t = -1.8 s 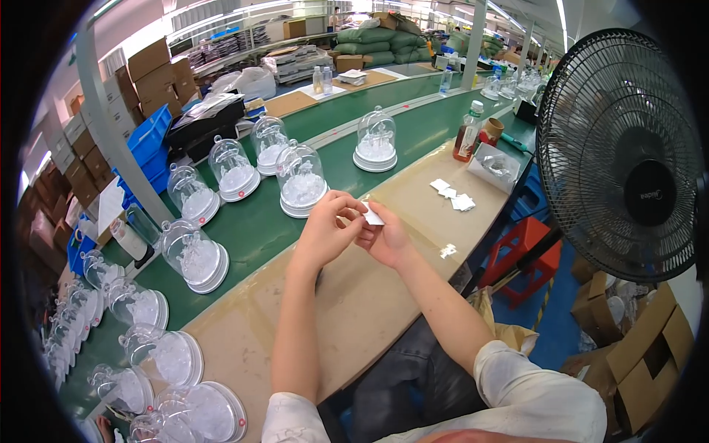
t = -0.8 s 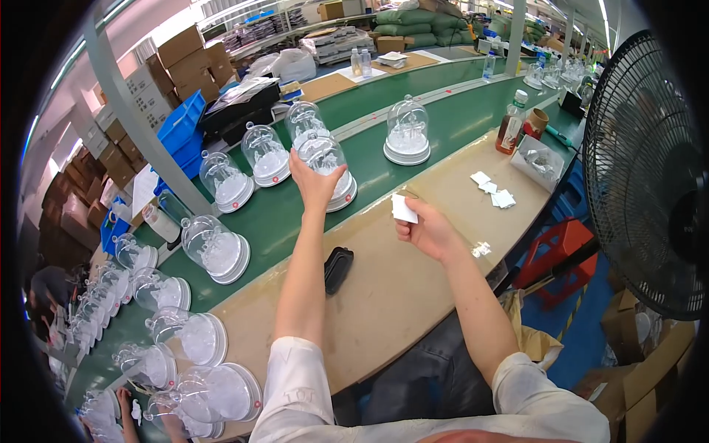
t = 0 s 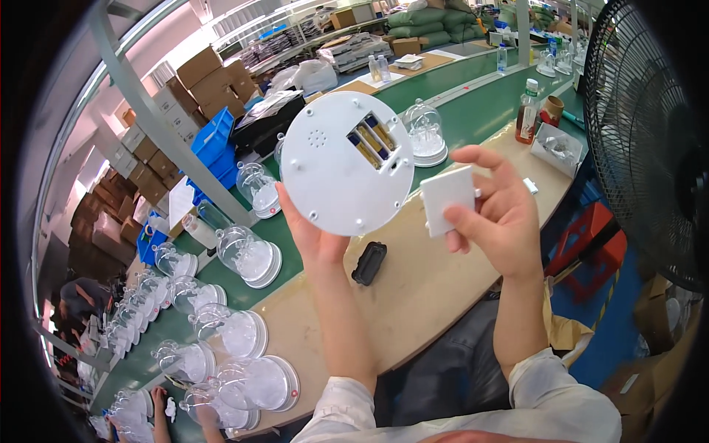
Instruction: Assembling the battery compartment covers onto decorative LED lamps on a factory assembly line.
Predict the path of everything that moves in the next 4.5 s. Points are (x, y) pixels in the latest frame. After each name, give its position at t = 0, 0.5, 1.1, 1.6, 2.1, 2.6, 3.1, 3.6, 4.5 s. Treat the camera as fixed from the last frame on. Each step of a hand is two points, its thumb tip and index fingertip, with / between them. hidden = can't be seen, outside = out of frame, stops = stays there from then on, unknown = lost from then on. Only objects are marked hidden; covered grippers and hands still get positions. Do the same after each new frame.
glass dome LED lamp with white base: (345, 164) (307, 202) (352, 203) (357, 201) (351, 204) (358, 209) (381, 201) (415, 200) (445, 195)
white plastic battery cover: (448, 200) (429, 207) (412, 215) (418, 211) (409, 213) (393, 230) (410, 196) (435, 217) (449, 216)
left hand: (280, 187)/(312, 157) (305, 203)/(301, 177) (347, 213)/(315, 186) (347, 212)/(318, 184) (338, 215)/(316, 191) (311, 217)/(327, 169) (272, 206)/(308, 167) (325, 196)/(358, 162) (359, 201)/(374, 163)
right hand: (449, 209)/(444, 169) (462, 222)/(466, 182) (449, 222)/(446, 196) (454, 216)/(451, 188) (450, 213)/(458, 199) (429, 224)/(430, 178) (436, 192)/(430, 168) (471, 212)/(433, 146) (473, 198)/(445, 154)

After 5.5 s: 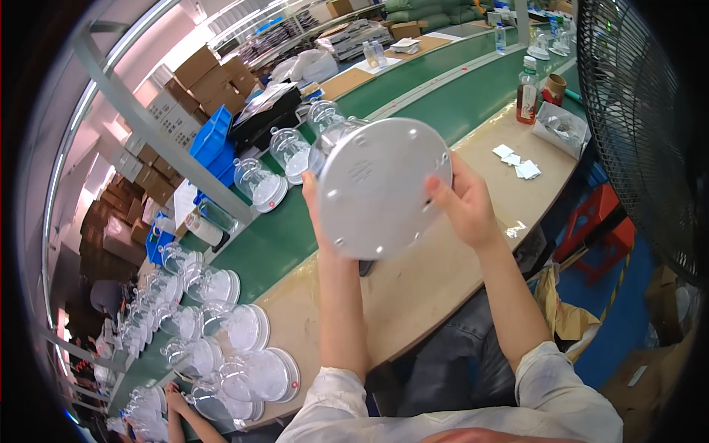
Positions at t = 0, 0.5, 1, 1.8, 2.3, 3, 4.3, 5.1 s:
glass dome LED lamp with white base: (379, 188) (259, 224) (258, 236) (252, 253) stops
left hand: (307, 181)/(343, 156) (290, 195)/(250, 217) (299, 207)/(256, 220) (276, 202)/(234, 210) (354, 189)/(358, 187) (517, 315)/(542, 299) (482, 382)/(483, 383) (482, 382)/(482, 383)
right hand: (433, 179)/(421, 143) (421, 209)/(419, 202) (412, 236)/(409, 226) (409, 233)/(407, 225) (411, 213)/(405, 210) (537, 293)/(532, 290) (492, 417)/(500, 427) (492, 418)/(497, 426)

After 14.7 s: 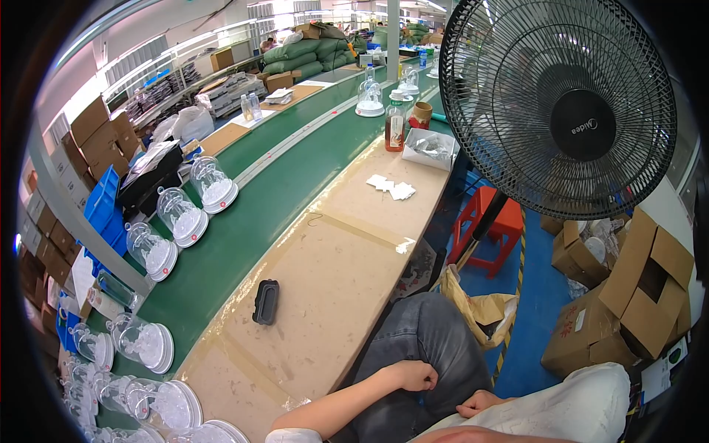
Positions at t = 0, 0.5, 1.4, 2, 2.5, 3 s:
left hand: (428, 387)/(430, 388) (428, 387)/(430, 388) (462, 426)/(485, 415) outside outside outside

